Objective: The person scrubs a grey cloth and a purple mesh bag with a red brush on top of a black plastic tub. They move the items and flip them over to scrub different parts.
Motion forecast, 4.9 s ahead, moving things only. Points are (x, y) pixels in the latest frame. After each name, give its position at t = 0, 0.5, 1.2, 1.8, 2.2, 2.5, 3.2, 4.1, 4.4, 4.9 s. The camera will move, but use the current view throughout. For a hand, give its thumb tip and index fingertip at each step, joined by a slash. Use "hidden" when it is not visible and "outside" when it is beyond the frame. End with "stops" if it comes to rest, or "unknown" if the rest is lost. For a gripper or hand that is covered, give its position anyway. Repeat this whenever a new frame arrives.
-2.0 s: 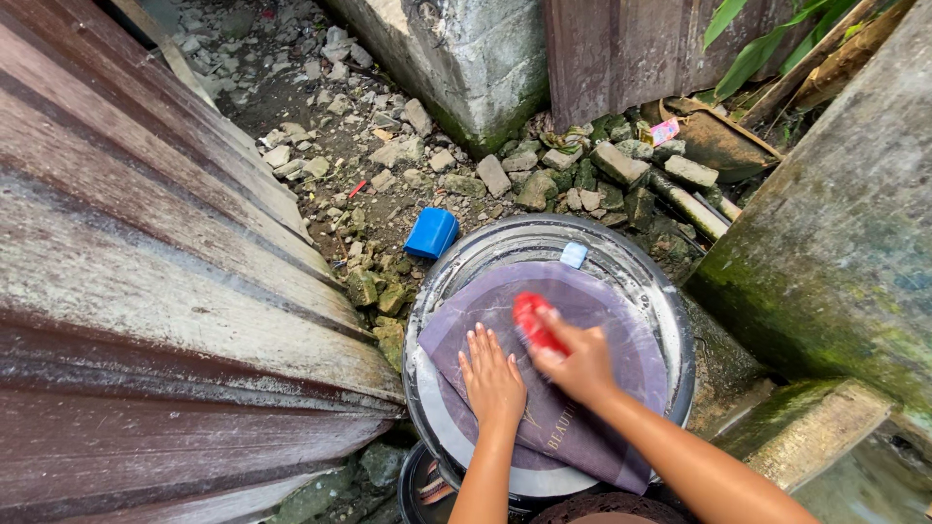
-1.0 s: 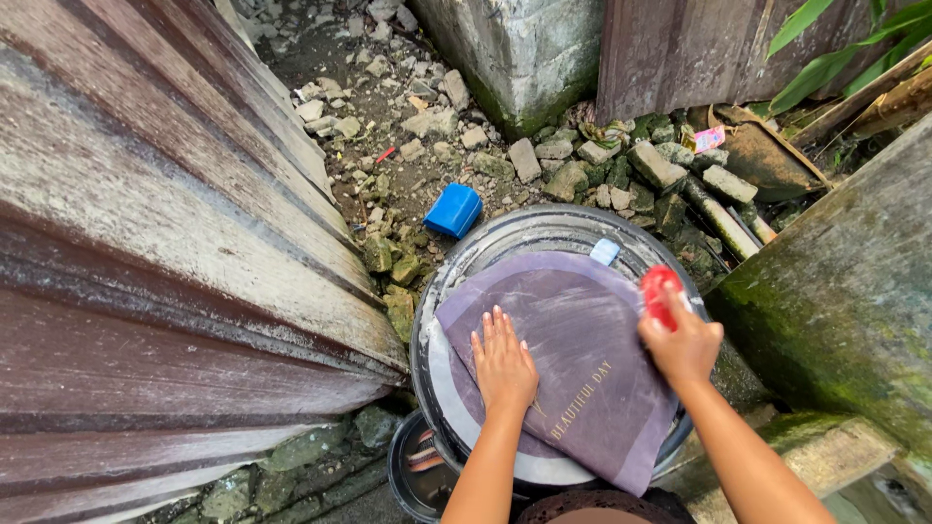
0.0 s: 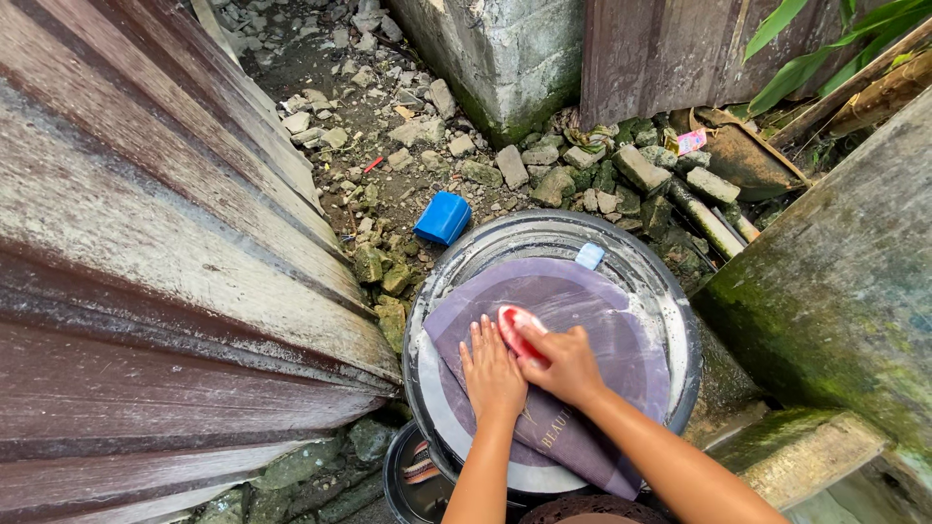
red scrub brush: (523, 333) (592, 295) (526, 323) (527, 311) (581, 286) (513, 308) (543, 269) (586, 278) (593, 293) (617, 269)
purple mat with grey backing: (543, 370) (544, 371) (547, 370) (550, 369) (548, 371) (548, 371) (546, 370) (547, 370) (546, 366) (561, 348)
left hand: (512, 355)/(489, 324) (512, 352)/(491, 324) (513, 349)/(492, 322) (515, 351)/(494, 324) (515, 352)/(494, 325) (514, 353)/(493, 325) (513, 351)/(491, 324) (471, 326)/(448, 302) (477, 290)/(464, 277) (540, 252)/(515, 220)
right hand: (530, 357)/(526, 321) (584, 315)/(592, 285) (533, 341)/(533, 307) (523, 338)/(522, 304) (571, 310)/(576, 276) (514, 334)/(509, 298) (538, 283)/(540, 256) (579, 302)/(583, 268) (587, 324)/(584, 315) (595, 318)/(607, 313)

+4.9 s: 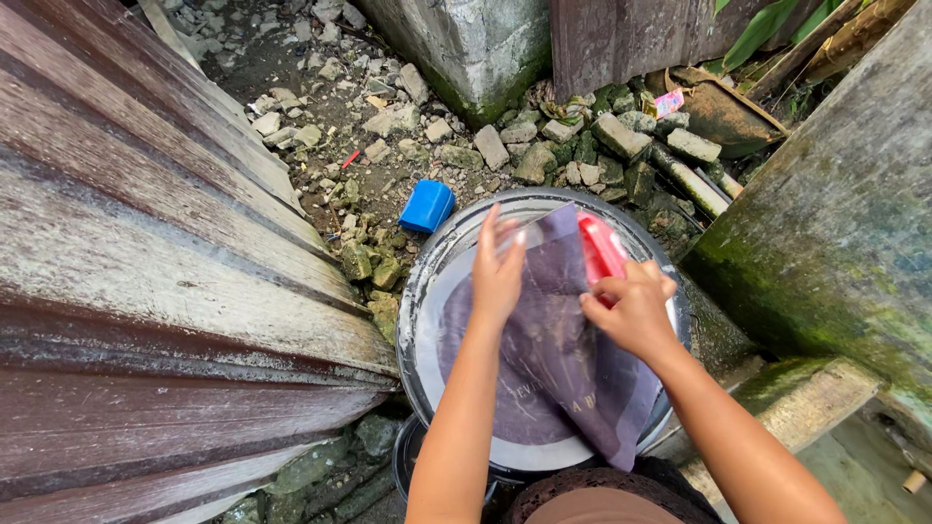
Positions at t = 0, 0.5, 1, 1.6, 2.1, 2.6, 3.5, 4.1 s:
red scrub brush: (601, 250) (675, 203) (540, 284) (526, 279) (494, 292) (531, 246) (561, 226) (542, 241)
purple mat with grey backing: (550, 335) (587, 328) (574, 331) stops
left hand: (522, 239)/(495, 208) (495, 324)/(458, 315) (478, 321)/(466, 330) stops
right hand: (583, 302)/(595, 296) (636, 246)/(646, 224) (541, 315)/(533, 302) (528, 305)/(527, 296) (504, 316)/(496, 305) (530, 276)/(525, 269) (554, 254)/(553, 242) (541, 268)/(537, 257)

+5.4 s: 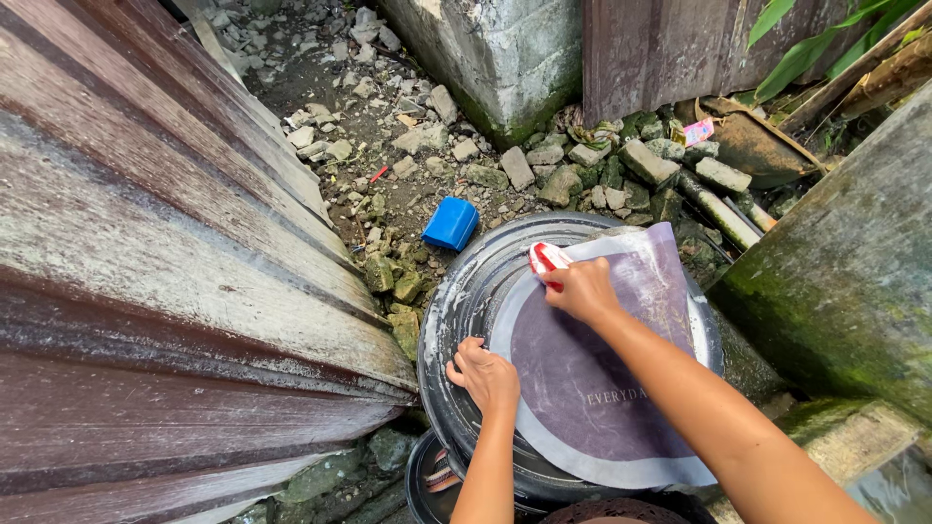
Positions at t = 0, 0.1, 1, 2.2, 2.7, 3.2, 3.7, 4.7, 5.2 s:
red scrub brush: (550, 265) (529, 281) (558, 268) (549, 269) (558, 266) (540, 277) (535, 268) (698, 1) (837, 5)
purple mat with grey backing: (603, 355) (603, 354) (602, 354) (602, 351) (603, 356) (602, 356) (605, 357) (565, 232) (601, 220)
left hand: (484, 354)/(477, 340) (487, 355)/(479, 340) (486, 352)/(478, 339) (488, 353)/(482, 336) (489, 352)/(485, 333) (495, 347)/(488, 335) (521, 339)/(508, 339) (472, 243)/(467, 231) (343, 228)/(359, 231)
right hand: (548, 291)/(542, 278) (538, 313)/(528, 303) (554, 296)/(549, 284) (546, 299)/(542, 283) (550, 298)/(545, 284) (544, 307)/(536, 293) (547, 301)/(530, 294) (645, 56)/(659, 52) (770, 50)/(769, 42)

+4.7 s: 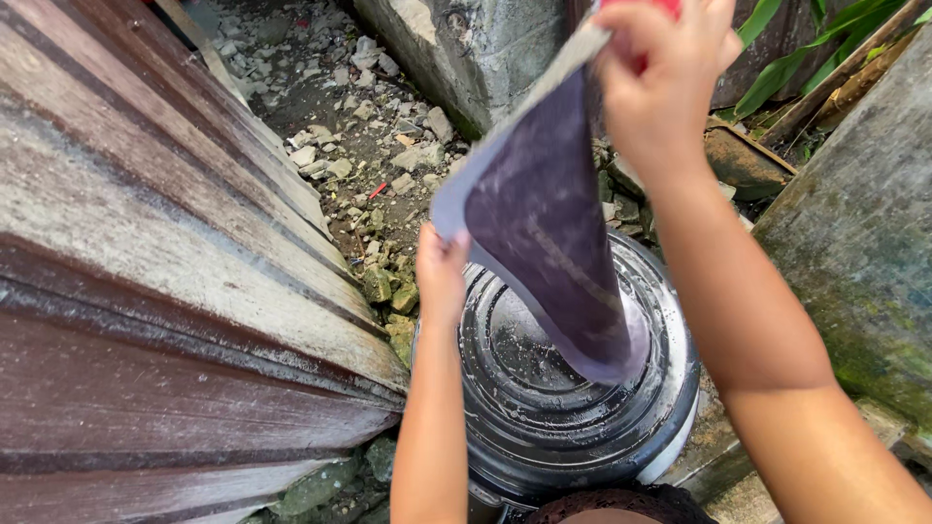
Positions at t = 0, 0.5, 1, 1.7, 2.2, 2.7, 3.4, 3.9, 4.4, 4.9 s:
red scrub brush: (641, 15) (750, 15) (624, 195) (769, 154) (658, 259) (539, 287) (525, 305) (571, 291) (568, 281) (515, 323)
purple mat with grey backing: (546, 218) (571, 199) (550, 270) (574, 274) (549, 325) (542, 328) (541, 330) (538, 332) (539, 327) (544, 326)
left hand: (466, 236)/(460, 225) (350, 210)/(363, 214) (628, 393)/(587, 332) (493, 326)/(497, 317) (494, 358)/(480, 357) (499, 327)/(485, 332) (499, 330)/(489, 342) (497, 330)/(488, 342) (473, 337)/(461, 326) (458, 344)/(443, 333)
right hand: (603, 60)/(613, 56) (702, 53)/(702, 47) (612, 259)/(613, 245) (741, 230)/(740, 217) (656, 298)/(659, 291) (538, 325)/(539, 304) (527, 331)/(529, 320) (561, 316)/(562, 306) (559, 309)/(556, 295) (515, 354)/(510, 343)

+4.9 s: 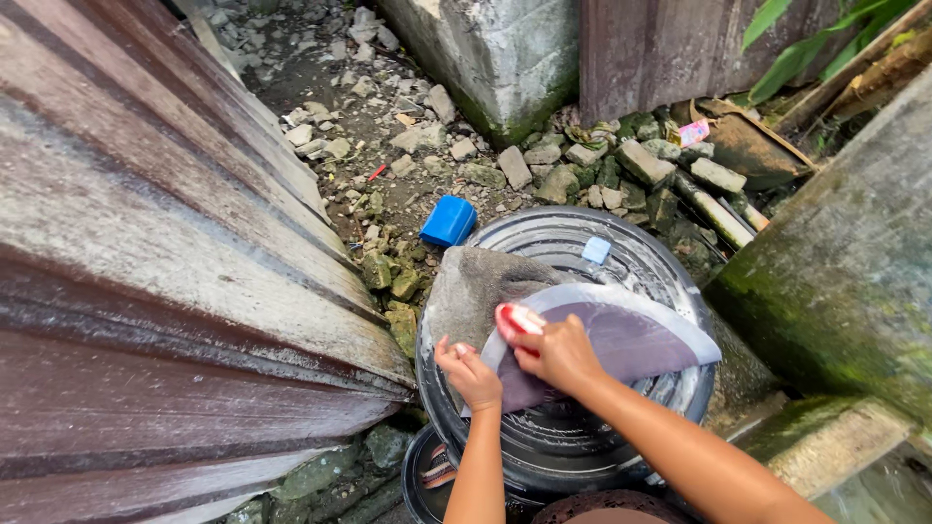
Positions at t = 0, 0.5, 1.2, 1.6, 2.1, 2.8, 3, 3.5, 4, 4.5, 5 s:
red scrub brush: (520, 326) (510, 341) (529, 325) (502, 355) (511, 344) (523, 319) (506, 345) (513, 332) (538, 310) (580, 285) (583, 286)
right hand: (520, 358)/(515, 346) (519, 367)/(507, 355) (528, 353)/(521, 342) (511, 381)/(502, 368) (519, 367)/(509, 354) (522, 348)/(515, 337) (515, 373)/(506, 362) (517, 360)/(510, 348) (535, 343)/(527, 330) (567, 311)/(566, 298) (570, 310)/(570, 299)

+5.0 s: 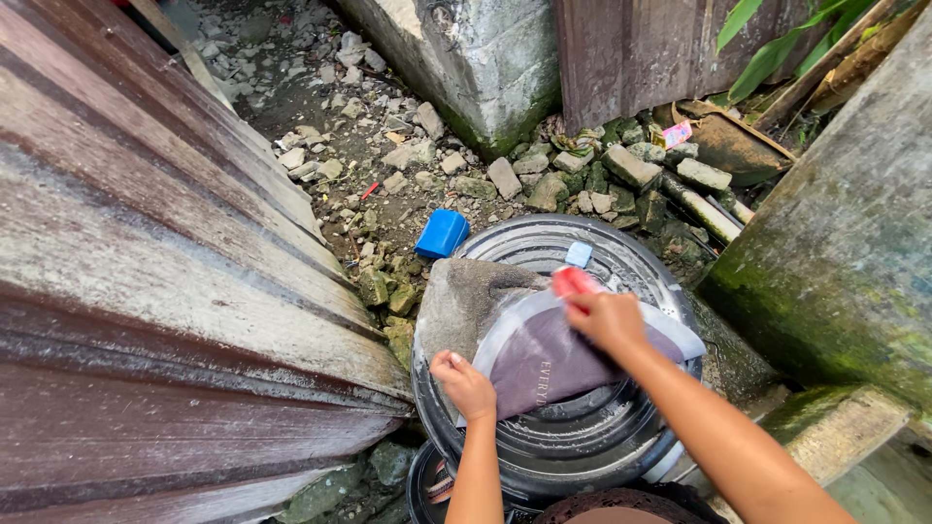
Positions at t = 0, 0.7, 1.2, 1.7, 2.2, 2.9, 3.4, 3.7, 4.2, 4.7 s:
red scrub brush: (575, 290) (621, 287) (595, 301) (548, 331) (590, 304) (566, 315) (620, 290) (531, 349) (590, 308) (653, 292)
left hand: (457, 355)/(447, 351) (462, 354)/(452, 350) (459, 357)/(449, 353) (464, 355)/(451, 352) (484, 350)/(456, 350) stops
right hand: (564, 314)/(563, 303) (604, 306)/(606, 293) (585, 326)/(583, 314) (554, 351)/(551, 338) (587, 326)/(585, 316) (569, 336)/(566, 323) (607, 312)/(608, 300) (537, 375)/(528, 362) (589, 336)/(585, 323) (641, 312)/(648, 296)

